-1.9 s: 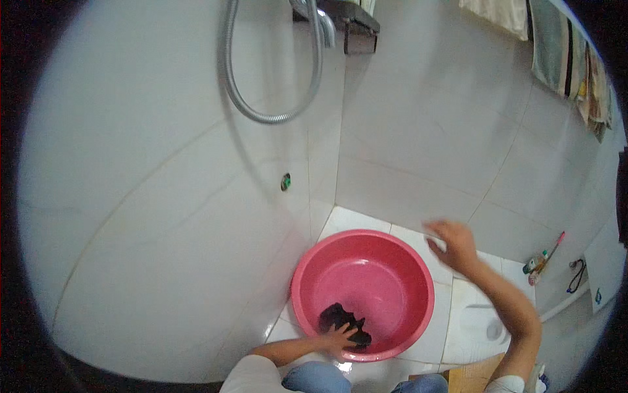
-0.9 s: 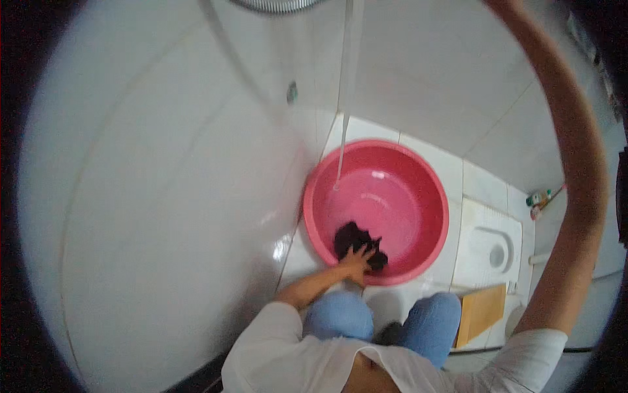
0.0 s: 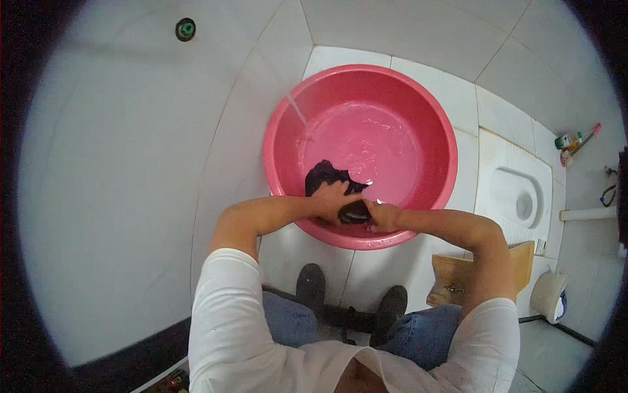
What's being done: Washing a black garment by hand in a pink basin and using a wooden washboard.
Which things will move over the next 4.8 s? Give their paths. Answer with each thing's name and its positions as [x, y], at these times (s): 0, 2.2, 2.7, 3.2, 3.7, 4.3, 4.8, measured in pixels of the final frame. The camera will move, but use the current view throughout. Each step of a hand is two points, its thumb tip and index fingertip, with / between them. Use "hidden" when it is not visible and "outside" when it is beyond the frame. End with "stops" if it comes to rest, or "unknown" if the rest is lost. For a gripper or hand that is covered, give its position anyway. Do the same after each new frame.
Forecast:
black garment with striped trim: [335, 191] [394, 181] [391, 183] [388, 175] [368, 178] [367, 184] [378, 188]
left hand: [341, 222]/[360, 195] [390, 183]/[384, 170] [395, 165]/[393, 160] [378, 140]/[383, 143] [384, 162]/[394, 159] [389, 156]/[397, 165] [400, 152]/[404, 161]
right hand: [372, 231]/[365, 197] [446, 125]/[418, 120] [442, 125]/[420, 118] [427, 138]/[428, 133] [363, 174]/[371, 172] [388, 155]/[392, 156] [410, 139]/[418, 129]

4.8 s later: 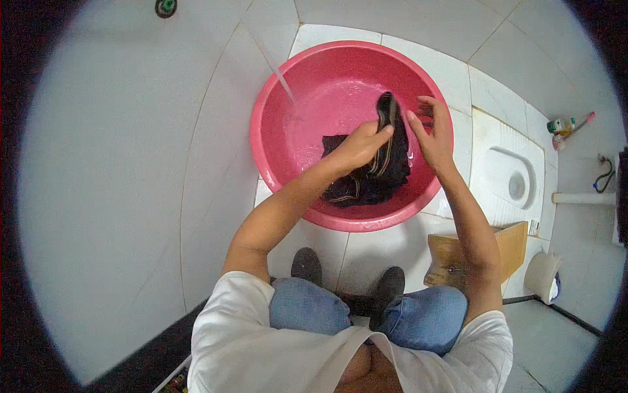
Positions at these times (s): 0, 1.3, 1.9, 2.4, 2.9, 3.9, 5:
black garment with striped trim: [372, 168] [365, 166] [362, 164] [374, 164] [368, 167] [360, 162] [361, 175]
left hand: [395, 130]/[398, 140] [381, 127]/[391, 139] [381, 139]/[393, 146] [367, 114]/[375, 123] [371, 121]/[373, 127] [387, 132]/[399, 142] [371, 120]/[378, 135]
right hand: [405, 117]/[413, 106] [371, 135]/[378, 143] [379, 132]/[383, 139] [409, 118]/[405, 128] [393, 128]/[395, 127] [389, 114]/[392, 131] [375, 143]/[376, 144]

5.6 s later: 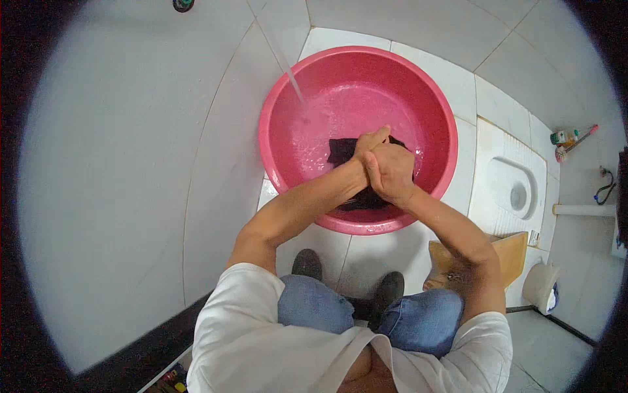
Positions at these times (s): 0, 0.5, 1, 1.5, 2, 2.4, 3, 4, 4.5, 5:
black garment with striped trim: [365, 174] [382, 176] [379, 158] [373, 168] [391, 164] [387, 160] [418, 134] [394, 157] [368, 164] [365, 162]
left hand: [385, 132]/[395, 140] [404, 143]/[400, 141] [364, 115]/[371, 112] [396, 143]/[404, 152] [384, 104]/[392, 113] [349, 185]/[348, 170] [358, 135]/[362, 133] [361, 107]/[376, 117] [383, 134]/[395, 138] [394, 142]/[405, 155]
right hand: [365, 155]/[373, 158] [406, 129]/[408, 137] [429, 127]/[423, 131] [397, 140]/[399, 140] [465, 103]/[463, 119] [379, 181]/[384, 169] [493, 116]/[483, 109] [439, 127]/[430, 124] [378, 128]/[390, 136] [375, 150]/[378, 155]

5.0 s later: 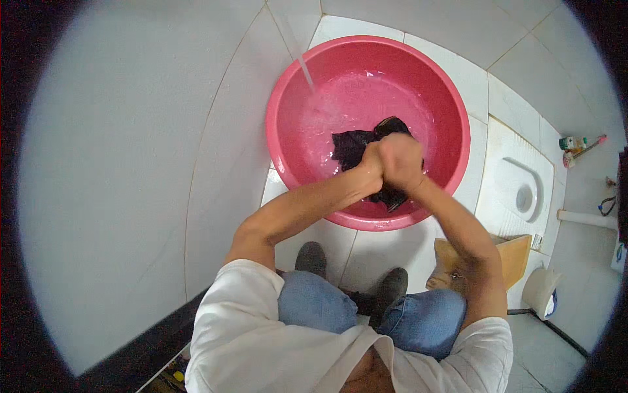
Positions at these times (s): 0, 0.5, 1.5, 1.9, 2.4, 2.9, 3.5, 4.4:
black garment with striped trim: [370, 157] [385, 160] [374, 143] [397, 149] [367, 154] [366, 153] [379, 165] [392, 152]
left hand: [400, 136]/[412, 150] [402, 126]/[401, 123] [347, 90]/[357, 95] [366, 111]/[375, 109] [371, 126]/[385, 128] [390, 145]/[402, 154] [384, 151]/[376, 154] [401, 110]/[404, 107]
right hand: [381, 145]/[384, 150] [411, 132]/[412, 121] [417, 142]/[408, 134] [441, 127]/[437, 125] [379, 149]/[383, 142] [390, 133]/[397, 144] [395, 161]/[401, 151] [415, 146]/[424, 123]

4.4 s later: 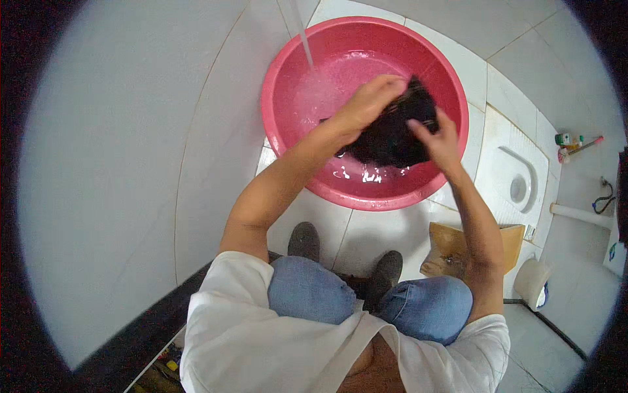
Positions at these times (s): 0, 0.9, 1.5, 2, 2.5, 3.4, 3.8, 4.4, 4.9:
black garment with striped trim: [390, 131] [441, 130] [427, 112] [358, 138] [354, 150] [371, 130] [345, 145] [346, 145] [381, 134]
left hand: [401, 89]/[402, 86] [388, 124]/[391, 118] [372, 111]/[379, 122] [354, 193]/[346, 180] [345, 152]/[349, 131] [354, 80]/[365, 80] [380, 112]/[391, 119] [388, 126]/[400, 137] [381, 159]/[375, 118]
right hand: [413, 126]/[422, 104] [524, 121]/[518, 100] [483, 85]/[495, 74] [413, 112]/[414, 102] [424, 133]/[421, 135] [416, 124]/[410, 111] [373, 139]/[376, 138] [389, 122]/[390, 133] [392, 149]/[398, 115]

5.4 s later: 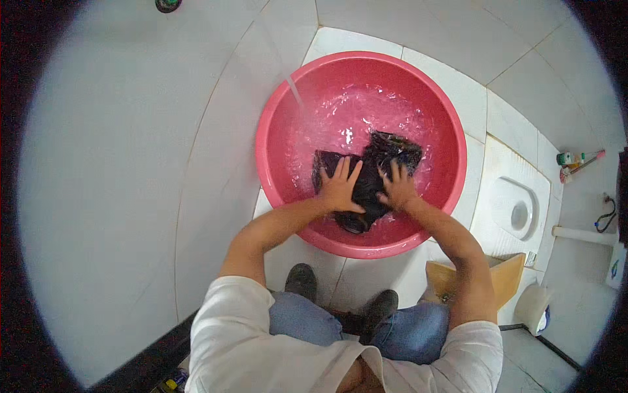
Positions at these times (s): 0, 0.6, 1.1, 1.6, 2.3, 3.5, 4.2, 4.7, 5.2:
black garment with striped trim: [367, 178] [369, 184] [419, 122] [362, 170] [361, 159] [377, 197] [368, 145] [382, 156] [391, 149]
left hand: [360, 213]/[361, 163] [359, 189]/[353, 168] [401, 115]/[395, 77] [334, 174]/[331, 159] [341, 185]/[353, 151] [367, 176]/[374, 179] [364, 204]/[356, 175] [346, 214]/[360, 181] [331, 154]/[335, 152]
right hand: [378, 197]/[377, 169] [386, 170]/[383, 161] [473, 137]/[476, 111] [375, 212]/[375, 197] [395, 190]/[385, 168] [394, 170]/[402, 158] [374, 216]/[371, 186] [431, 171]/[427, 171] [495, 134]/[481, 131]

